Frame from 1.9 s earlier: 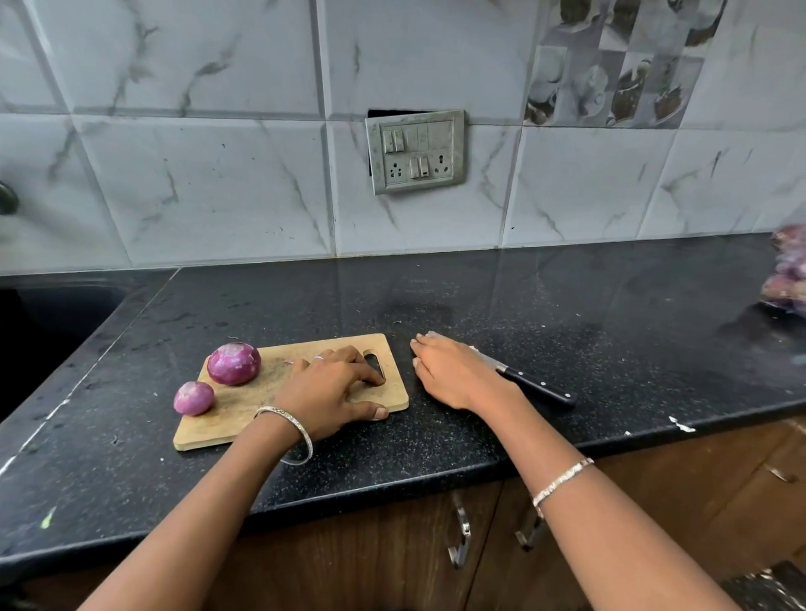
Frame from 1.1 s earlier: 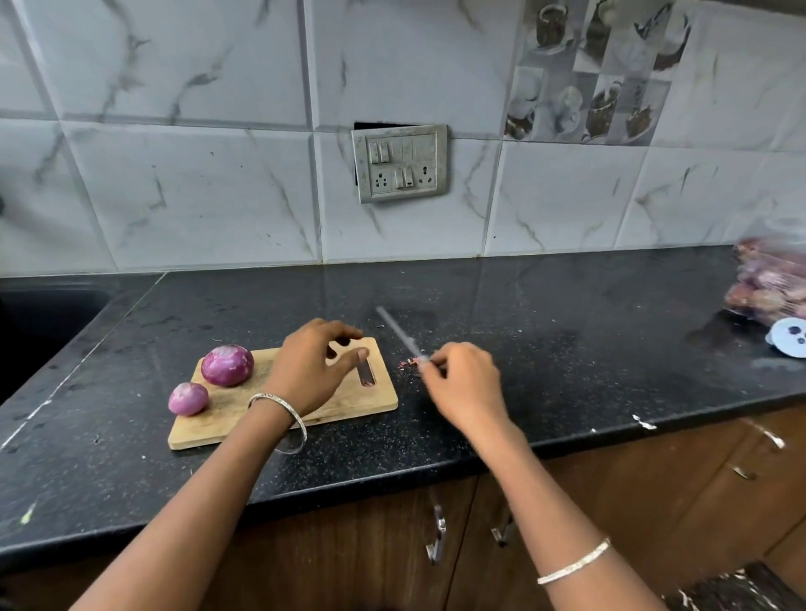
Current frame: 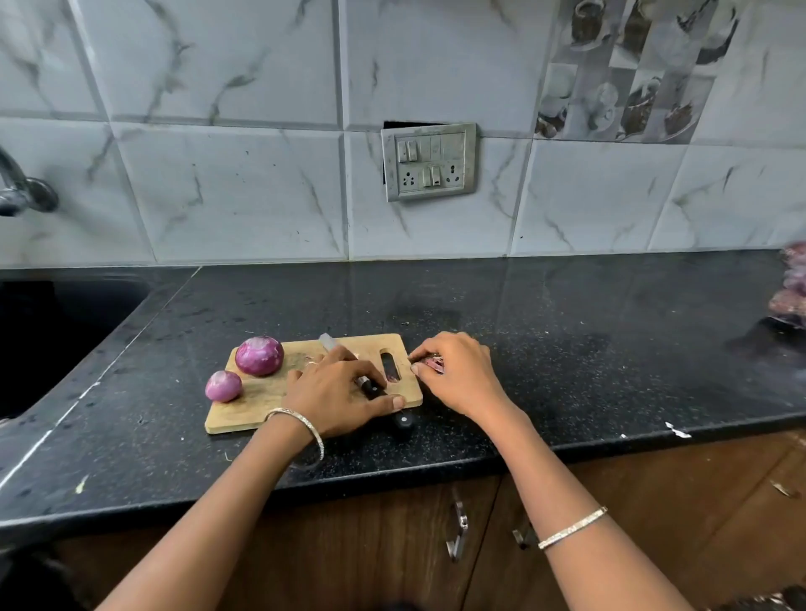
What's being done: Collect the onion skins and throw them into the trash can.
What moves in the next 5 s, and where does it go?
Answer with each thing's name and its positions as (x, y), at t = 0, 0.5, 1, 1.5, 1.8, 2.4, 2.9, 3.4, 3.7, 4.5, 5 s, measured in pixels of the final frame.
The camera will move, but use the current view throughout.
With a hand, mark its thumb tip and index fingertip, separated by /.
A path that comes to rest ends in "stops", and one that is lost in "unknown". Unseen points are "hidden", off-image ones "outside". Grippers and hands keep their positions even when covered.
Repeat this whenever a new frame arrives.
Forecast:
black-handled knife: (364, 382) (364, 382) (364, 382) (364, 382) (364, 382) (364, 382) (365, 376) (253, 339) (248, 345) (260, 348) (258, 348)
pile of pink onion skins: (436, 364) (443, 369) (452, 375) stops
left hand: (411, 402)/(387, 387) (380, 406)/(376, 384) (378, 403)/(373, 381) (372, 411)/(369, 382) (365, 418)/(365, 386) (391, 409)/(345, 413) (369, 392)/(360, 428) (212, 365)/(228, 396) (205, 371)/(220, 399) (226, 378)/(245, 400) (227, 380)/(246, 401)
right hand: (414, 360)/(409, 353) (387, 385)/(390, 370) (436, 332)/(436, 336) (351, 354)/(365, 350) (352, 353)/(374, 357) (429, 345)/(436, 333) (386, 373)/(376, 365) (251, 428)/(268, 401) (329, 426)/(316, 415) (367, 389)/(410, 364) (291, 370)/(323, 348)

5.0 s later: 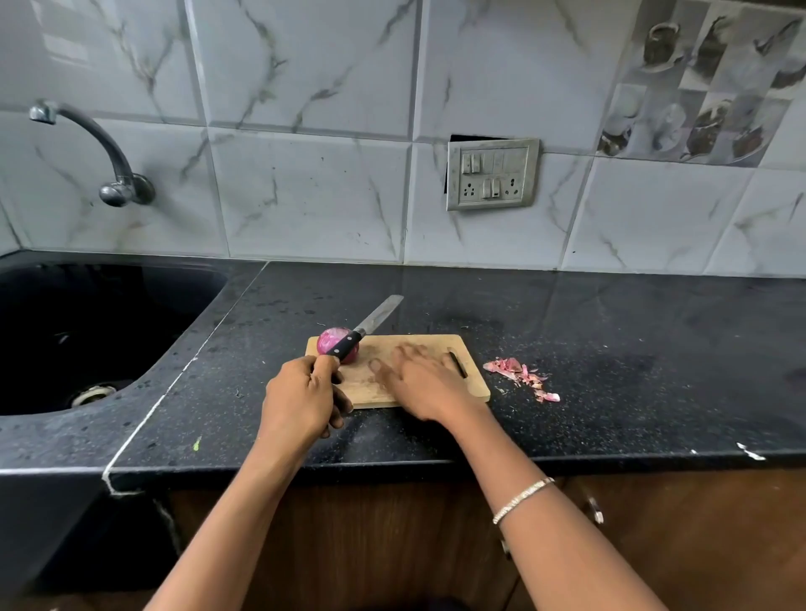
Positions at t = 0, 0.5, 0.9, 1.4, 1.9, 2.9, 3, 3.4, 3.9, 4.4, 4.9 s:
black-handled knife: (355, 335) (385, 363) (389, 373) (397, 370) stops
pile of pink onion skins: (519, 374) (519, 374) (519, 374) (519, 374) (506, 370) (508, 404) (516, 417) (520, 426) (544, 478) (537, 498) (538, 504)
left hand: (324, 362)/(339, 382) (371, 370)/(362, 405) (386, 389)/(352, 404) (429, 395)/(424, 372) (471, 390)/(471, 385) (541, 493)/(581, 502) (543, 491)/(587, 501) (551, 492)/(596, 504) (538, 488)/(585, 499) (525, 486)/(568, 485) (532, 489)/(579, 506)
right hand: (373, 360)/(394, 343) (400, 439)/(390, 414) (513, 400)/(509, 391) (457, 418)/(450, 412) (510, 356)/(507, 343) (515, 398)/(496, 381) (519, 413)/(497, 400) (515, 396)/(496, 387) (559, 428)/(520, 433) (520, 448)/(487, 441) (522, 418)/(510, 400)

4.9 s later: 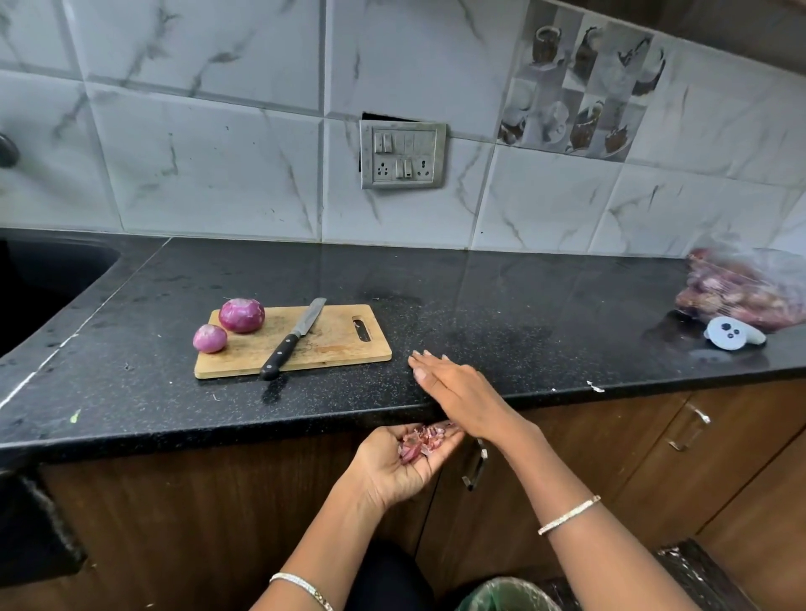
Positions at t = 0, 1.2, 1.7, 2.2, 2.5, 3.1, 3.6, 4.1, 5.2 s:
pile of pink onion skins: (424, 441) (421, 439) (425, 443) (412, 448) (399, 453) (395, 451) stops
wooden cutting board: (293, 339) (293, 339) (293, 339) (293, 339) (295, 337) (258, 333) (245, 339) stops
left hand: (424, 432)/(461, 441) (428, 431)/(465, 439) (432, 431)/(467, 438) (419, 434)/(454, 437) (410, 437)/(444, 439) (404, 431)/(433, 432) (407, 435)/(442, 439) (399, 440)/(438, 444) (402, 429)/(435, 430)
right hand: (414, 370)/(409, 358) (416, 357)/(403, 344) (429, 376)/(434, 371) (395, 350)/(394, 334) (367, 359)/(364, 334) (323, 349)/(332, 329) (383, 298)/(383, 298) (359, 314)/(352, 305) (396, 406)/(371, 406)

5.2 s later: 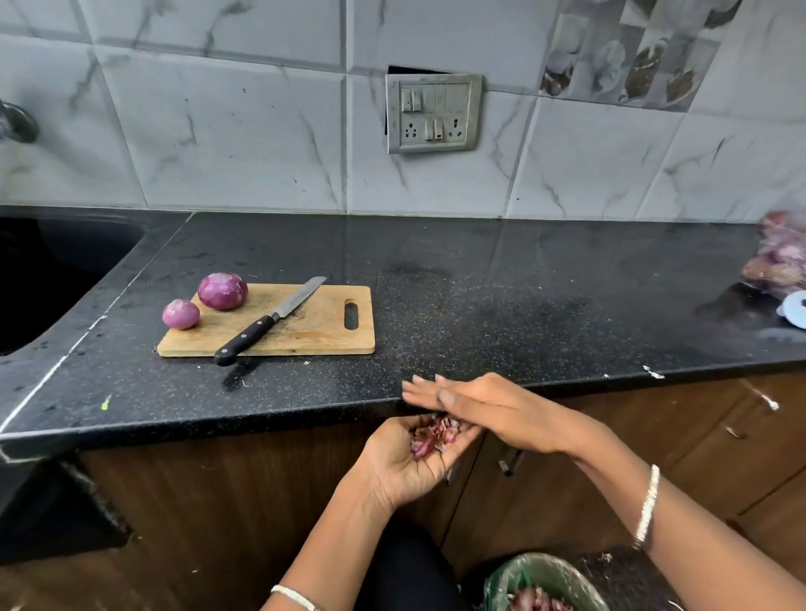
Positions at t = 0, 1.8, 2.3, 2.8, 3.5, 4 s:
pile of pink onion skins: (433, 436) outside outside stops
left hand: (438, 417)/(476, 421) (614, 575)/(609, 592) (585, 558)/(596, 590) (587, 553)/(598, 589) (585, 549)/(611, 578) (597, 511)/(614, 531)
right hand: (435, 397)/(407, 394) (639, 597)/(605, 579) (605, 575)/(592, 560) (607, 579)/(595, 562) (607, 554)/(593, 543) (643, 568)/(634, 556)

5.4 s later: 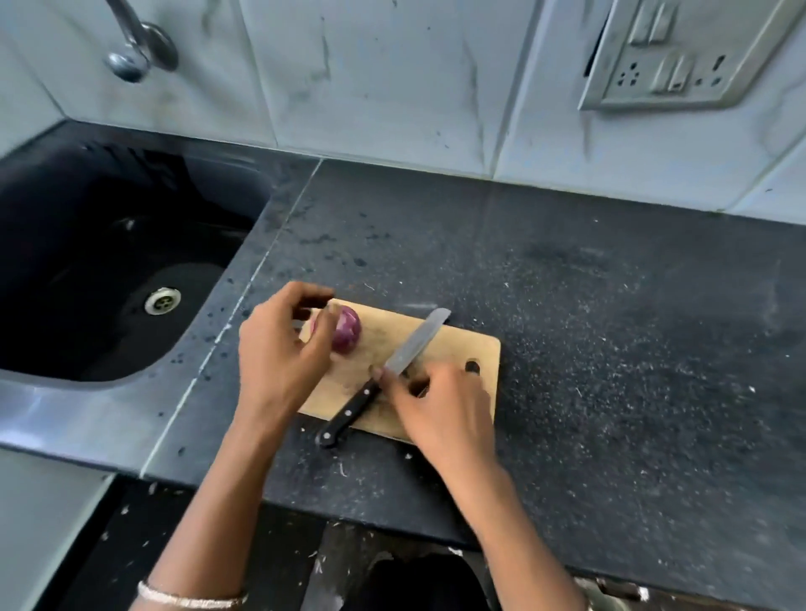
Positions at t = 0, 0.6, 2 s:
black-handled knife: (382, 377) (496, 366) (516, 380)
large peeled red onion: (343, 329) (343, 329) (409, 354)
small peeled red onion: hidden (297, 357) (339, 361)
left hand: (337, 304)/(335, 296) (341, 365)/(314, 306) (354, 384)/(349, 332)
right hand: (374, 366)/(410, 398) (475, 388)/(505, 394) (391, 379)/(421, 336)

